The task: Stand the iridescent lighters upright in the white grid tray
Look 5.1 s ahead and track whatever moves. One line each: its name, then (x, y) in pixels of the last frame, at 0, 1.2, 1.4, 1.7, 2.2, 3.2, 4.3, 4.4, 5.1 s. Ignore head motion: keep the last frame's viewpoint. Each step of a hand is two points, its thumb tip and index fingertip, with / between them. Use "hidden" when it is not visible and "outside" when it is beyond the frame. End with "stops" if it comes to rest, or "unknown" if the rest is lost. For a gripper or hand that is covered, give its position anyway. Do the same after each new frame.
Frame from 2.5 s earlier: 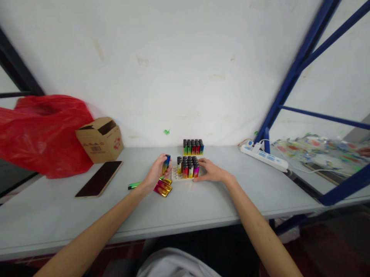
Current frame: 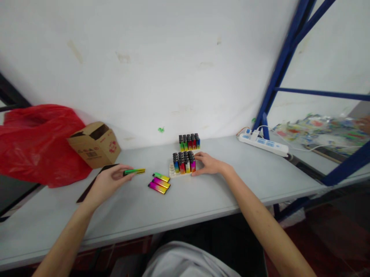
green iridescent lighter: (134, 172) (160, 164) (160, 165) (163, 163) (174, 167) stops
pink-gold iridescent lighter: (161, 183) (161, 183) (161, 183) (161, 183) (161, 183) (161, 183) (158, 153) (162, 159) (160, 158)
left hand: (136, 176)/(133, 170) (162, 160)/(160, 168) (163, 161)/(161, 169) (164, 158)/(167, 164) (175, 165)/(175, 162) (155, 178)/(155, 176) (162, 144)/(163, 148) (168, 149)/(169, 154) (167, 157)/(161, 163)

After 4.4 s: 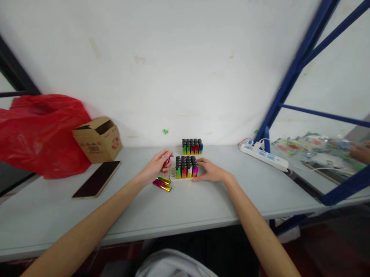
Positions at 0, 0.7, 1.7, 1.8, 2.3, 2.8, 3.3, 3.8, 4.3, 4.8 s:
green-gold iridescent lighter: (164, 180) (164, 180) (164, 180) (164, 180) (164, 180) (163, 180) (158, 165) (161, 163) stops
left hand: (174, 151)/(173, 156) (171, 159)/(165, 165) (176, 159)/(176, 162) (176, 160)/(177, 161) (177, 165)/(177, 162) (159, 179)/(160, 175) (163, 159)/(165, 157) (166, 151)/(169, 162) (166, 157)/(162, 167) (167, 154)/(168, 161)

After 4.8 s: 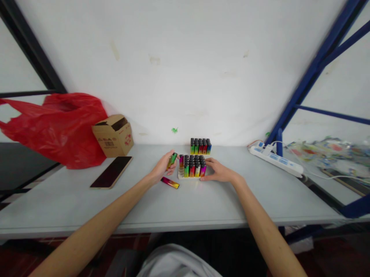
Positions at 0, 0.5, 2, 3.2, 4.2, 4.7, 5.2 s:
green-gold iridescent lighter: (172, 160) (180, 162) (180, 161) (180, 161) (180, 161) (180, 161) hidden
magenta-gold iridescent lighter: (170, 182) (170, 182) (171, 179) (168, 160) (181, 167) stops
left hand: (176, 152)/(176, 159) (182, 159)/(182, 157) (167, 181)/(168, 176) (171, 155)/(168, 163) (182, 166)/(183, 163) (182, 166)/(184, 163) (184, 172)/(182, 155)

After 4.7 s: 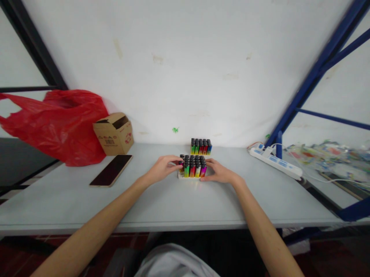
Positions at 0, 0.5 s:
left hand: (183, 166)/(184, 163) (185, 172)/(183, 155)

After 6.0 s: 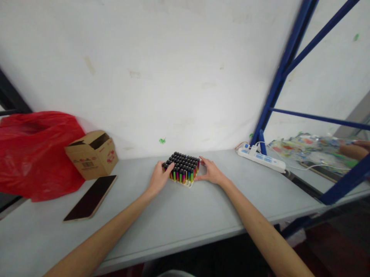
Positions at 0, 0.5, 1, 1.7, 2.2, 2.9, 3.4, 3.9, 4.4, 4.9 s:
white grid tray of lighters: (187, 172) (189, 171) (196, 167) (202, 165) stops
white grid tray full of lighters: (175, 164) (174, 169) (172, 172) (171, 173) (161, 173) (156, 176) (147, 178) (147, 178) (147, 179) (151, 178)
left hand: (173, 164)/(168, 168) (181, 177)/(179, 156) (180, 176)/(179, 161) (180, 169)/(179, 170) (158, 169)/(162, 164) (152, 170)/(154, 165) (142, 168)/(147, 167) (142, 169)/(144, 166) (142, 166)/(145, 161) (151, 168)/(154, 164)
right hand: (194, 180)/(199, 157) (192, 190)/(192, 159) (197, 182)/(198, 156) (217, 156)/(222, 142) (183, 167)/(180, 157) (151, 194)/(154, 164) (141, 196)/(144, 166) (148, 199)/(153, 163) stops

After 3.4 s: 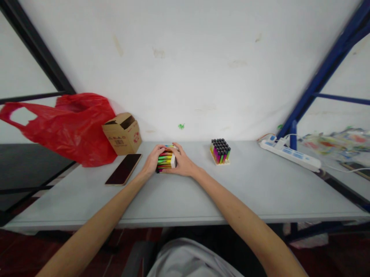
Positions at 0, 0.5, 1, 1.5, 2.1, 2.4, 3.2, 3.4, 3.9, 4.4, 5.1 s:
white grid tray full of lighters: (167, 158) (167, 159) (167, 160) (170, 160) (170, 159) (170, 160) (171, 161) (171, 161) (175, 160) (172, 161) (176, 160)
left hand: (163, 150)/(167, 150) (163, 151)/(164, 148) (163, 148)/(165, 144) (171, 150)/(173, 147) (163, 151)/(165, 150) (159, 150)/(162, 150) (155, 154)/(160, 155) (152, 153)/(158, 153) (173, 154)/(177, 152) (162, 152)/(164, 156) (166, 153)/(170, 154)
right hand: (163, 174)/(164, 147) (168, 177)/(172, 146) (169, 177)/(174, 144) (169, 176)/(173, 144) (169, 176)/(174, 145) (169, 176)/(174, 145) (170, 176)/(175, 145) (170, 176)/(175, 145) (170, 177)/(175, 144) (171, 176)/(174, 145) (176, 176)/(178, 144)

